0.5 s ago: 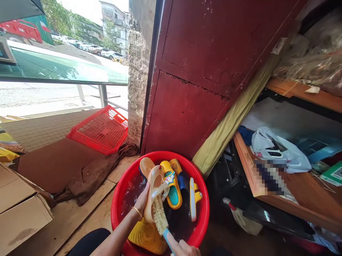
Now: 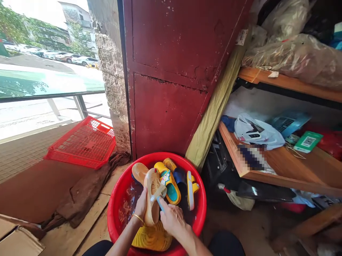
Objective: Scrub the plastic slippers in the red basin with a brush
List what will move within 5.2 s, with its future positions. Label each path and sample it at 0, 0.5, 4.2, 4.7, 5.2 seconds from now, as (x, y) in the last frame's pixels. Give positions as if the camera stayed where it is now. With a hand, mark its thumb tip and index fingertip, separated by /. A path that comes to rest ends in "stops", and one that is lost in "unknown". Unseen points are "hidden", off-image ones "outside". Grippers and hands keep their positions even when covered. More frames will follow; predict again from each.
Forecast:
scrub brush with blue handle: (159, 197) hidden (173, 176) (199, 182) (199, 186)
beige strapped sandal: (152, 190) (154, 186) (158, 205) (175, 193) (190, 183)

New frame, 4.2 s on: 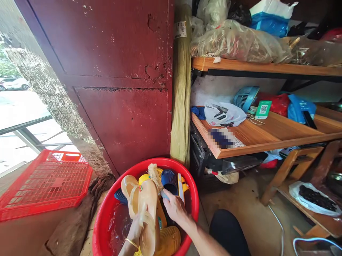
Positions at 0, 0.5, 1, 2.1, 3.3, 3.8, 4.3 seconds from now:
scrub brush with blue handle: (158, 181) (184, 177) (186, 181) (161, 189) (151, 195) (150, 211) (165, 200)
beige strapped sandal: (149, 217) (165, 197) (178, 182) stops
small yellow slipper with teal insole: (161, 209) (161, 209) (161, 209) hidden (124, 204) (140, 206) (134, 204)
large yellow slipper with ridged sole: (167, 242) (167, 242) (155, 243) hidden (158, 240) stops
right hand: (165, 201)/(161, 192) (192, 197)/(188, 187) (193, 200)/(190, 190) (176, 212)/(173, 200) (153, 219)/(157, 207) (156, 219)/(152, 212) unknown

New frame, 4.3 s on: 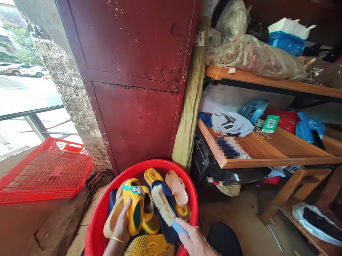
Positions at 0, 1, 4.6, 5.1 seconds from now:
scrub brush with blue handle: (165, 204) (192, 188) (158, 206) (173, 193)
small yellow slipper with teal insole: (134, 205) (175, 181) stops
small yellow slipper with teal insole: (148, 203) (148, 203) (129, 211) (153, 225)
navy blue slide slipper: (165, 206) (172, 209) stops
left hand: (133, 198)/(137, 196) (168, 187)/(165, 187) (116, 201)/(128, 195) (141, 202)/(147, 203)

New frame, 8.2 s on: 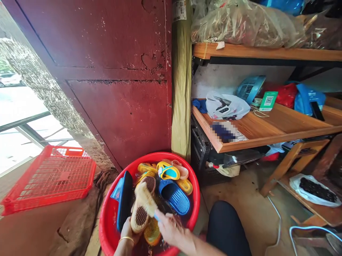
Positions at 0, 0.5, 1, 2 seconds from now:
scrub brush with blue handle: (150, 203) (154, 196) (149, 212) (157, 204)
beige strapped sandal: (141, 208) (142, 199) (140, 196) (149, 202)
left hand: (137, 211)/(139, 214) (148, 213)/(134, 206) (144, 216)/(132, 209) (151, 222)/(144, 209)
right hand: (161, 224)/(156, 213) (163, 217)/(159, 206) (165, 231)/(158, 219) (168, 229)/(161, 212)

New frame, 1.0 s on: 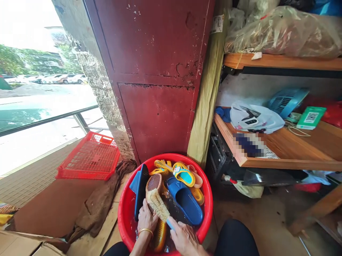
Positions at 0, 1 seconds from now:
scrub brush with blue handle: (160, 208) (169, 202)
beige strapped sandal: (153, 191) (160, 199)
left hand: (155, 210)/(145, 201) (161, 218)/(156, 204)

